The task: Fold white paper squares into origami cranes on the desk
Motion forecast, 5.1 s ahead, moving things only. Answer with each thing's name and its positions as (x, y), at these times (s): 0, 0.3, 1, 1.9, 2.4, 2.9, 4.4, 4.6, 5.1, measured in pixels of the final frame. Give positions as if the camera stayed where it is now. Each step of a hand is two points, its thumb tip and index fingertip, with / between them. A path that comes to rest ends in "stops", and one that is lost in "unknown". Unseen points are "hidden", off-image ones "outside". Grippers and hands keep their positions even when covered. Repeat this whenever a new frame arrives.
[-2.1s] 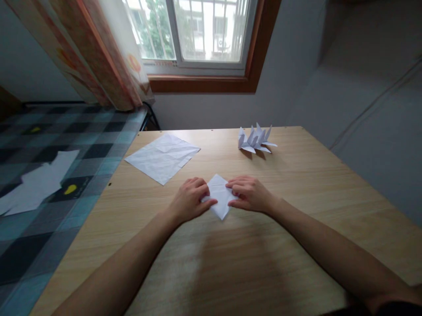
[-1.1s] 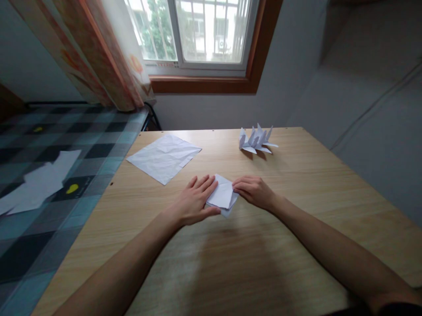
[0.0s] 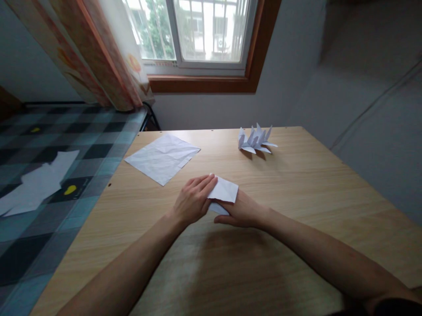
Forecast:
partly folded white origami paper: (223, 193) (219, 191) (218, 185) (215, 187) (216, 185) (218, 187) (209, 182) (208, 182) (217, 181)
left hand: (213, 196)/(220, 178) (208, 197)/(214, 195) (204, 193)/(210, 190) (210, 190)/(212, 177) (209, 190)/(210, 191) (211, 190)/(213, 186) (201, 182)/(201, 163) (200, 180)/(197, 162) (219, 198)/(218, 192)
right hand: (215, 222)/(208, 196) (219, 214)/(211, 203) (229, 196)/(226, 197) (226, 205)/(223, 199) (225, 205)/(219, 205) (225, 210)/(221, 210) (225, 194)/(218, 194) (222, 200)/(217, 197) (219, 201)/(218, 193)

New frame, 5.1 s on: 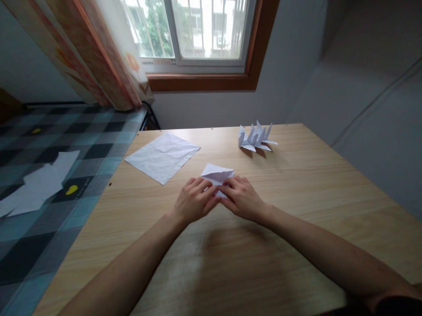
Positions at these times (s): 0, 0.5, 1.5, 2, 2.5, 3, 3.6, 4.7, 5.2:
partly folded white origami paper: (217, 180) (219, 178) (221, 176) (225, 180) (224, 180) (224, 181) (230, 190) (223, 188) (225, 187)
left hand: (218, 196)/(218, 191) (214, 193)/(215, 194) (214, 194)/(220, 190) (214, 193)/(217, 191) (212, 192)/(219, 191) (213, 197)/(223, 195) (212, 202)/(222, 203) (222, 210)/(225, 202) (223, 211)/(225, 202)
right hand: (219, 200)/(217, 191) (223, 200)/(222, 201) (225, 184)/(219, 178) (228, 185)/(229, 189) (224, 185)/(225, 188) (225, 185)/(227, 164) (240, 185)/(245, 187) (223, 199)/(217, 176) (233, 176)/(235, 160)

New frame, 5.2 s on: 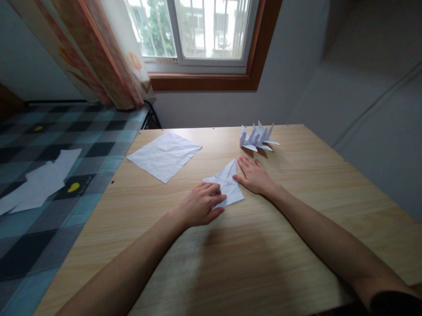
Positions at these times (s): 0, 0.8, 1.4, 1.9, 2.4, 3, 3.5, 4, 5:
partly folded white origami paper: (226, 186) (222, 189) (222, 192) (221, 188) (225, 193) (223, 197) (226, 196) (219, 194) (219, 183)
left hand: (224, 210)/(226, 202) (211, 187)/(209, 179) (205, 187)/(212, 187) (208, 187)/(212, 175) (208, 188)/(215, 190) (226, 217)/(219, 189) (227, 218)/(227, 207) (226, 216)/(223, 184) (208, 181)/(198, 181)
right hand: (234, 175)/(237, 160) (227, 185)/(226, 174) (234, 185)/(229, 186) (226, 183)/(232, 183) (231, 186)/(223, 187) (227, 195)/(224, 188) (231, 181)/(231, 176) (227, 176)/(228, 172) (229, 186)/(228, 166)

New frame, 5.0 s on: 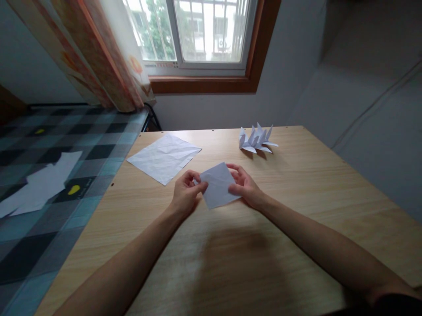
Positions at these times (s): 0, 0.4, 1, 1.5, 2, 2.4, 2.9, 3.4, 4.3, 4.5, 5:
left hand: (208, 183)/(198, 183) (214, 192)/(216, 182) (219, 199)/(217, 183) (220, 204)/(212, 181) (213, 194)/(211, 194) (210, 190)/(214, 191) (215, 196)/(217, 192) (214, 199)/(218, 187) (220, 211)/(218, 188) (221, 211)/(219, 188) (219, 205)/(218, 176)
right hand: (228, 188)/(227, 168) (232, 184)/(224, 174) (224, 197)/(219, 196) (226, 199)/(232, 199) (230, 190)/(232, 194) (229, 192)/(225, 194) (221, 221)/(216, 221) (235, 184)/(227, 185) (222, 206)/(218, 211) (230, 190)/(225, 196) (225, 204)/(232, 202)

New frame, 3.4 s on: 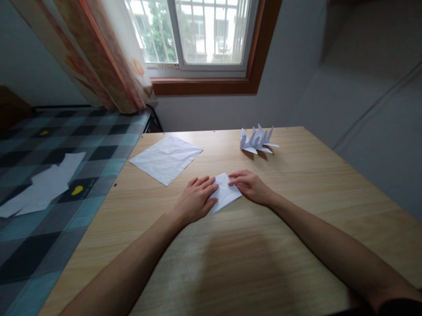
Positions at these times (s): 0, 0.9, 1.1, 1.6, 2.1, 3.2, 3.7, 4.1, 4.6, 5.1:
partly folded white origami paper: (224, 191) (223, 189) (222, 190) (221, 191) (222, 192) (221, 186) (221, 184) (223, 182) (222, 184) (218, 182)
left hand: (216, 199)/(219, 188) (222, 211)/(220, 188) (222, 211)/(220, 188) (221, 206)/(219, 177) (209, 198)/(219, 188) (211, 193)/(214, 188) (208, 192)/(222, 191) (208, 196)/(214, 187) (217, 197)/(213, 197) (213, 192)/(213, 181)
right hand: (236, 185)/(229, 186) (224, 207)/(220, 211) (232, 191)/(227, 196) (226, 204)/(234, 203) (229, 202)/(234, 200) (217, 211)/(212, 195) (223, 201)/(220, 194) (226, 198)/(222, 193) (225, 201)/(231, 196) (228, 196)/(225, 193)

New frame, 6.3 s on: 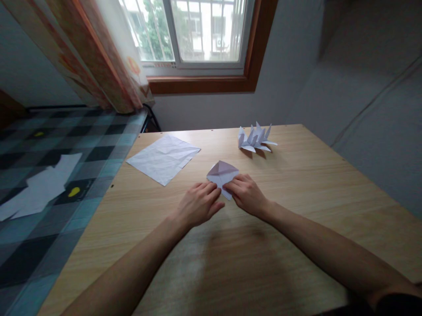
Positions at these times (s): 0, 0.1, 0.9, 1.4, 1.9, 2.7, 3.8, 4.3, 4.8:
partly folded white origami paper: (222, 177) (224, 179) (226, 182) (227, 180) (226, 183) (229, 182) (223, 183) (220, 193) (218, 194)
left hand: (224, 202)/(219, 198) (220, 198)/(218, 198) (213, 196)/(218, 194) (215, 195)/(218, 194) (215, 195)/(220, 194) (216, 196)/(220, 194) (215, 192)/(215, 185) (209, 191)/(215, 189) (224, 209)/(218, 189)
right hand: (229, 190)/(222, 190) (228, 191)/(222, 190) (231, 199)/(232, 200) (224, 191)/(227, 190) (227, 187)/(224, 172) (246, 167)/(248, 159) (232, 180)/(228, 180) (232, 186)/(224, 187) (221, 207)/(214, 186)

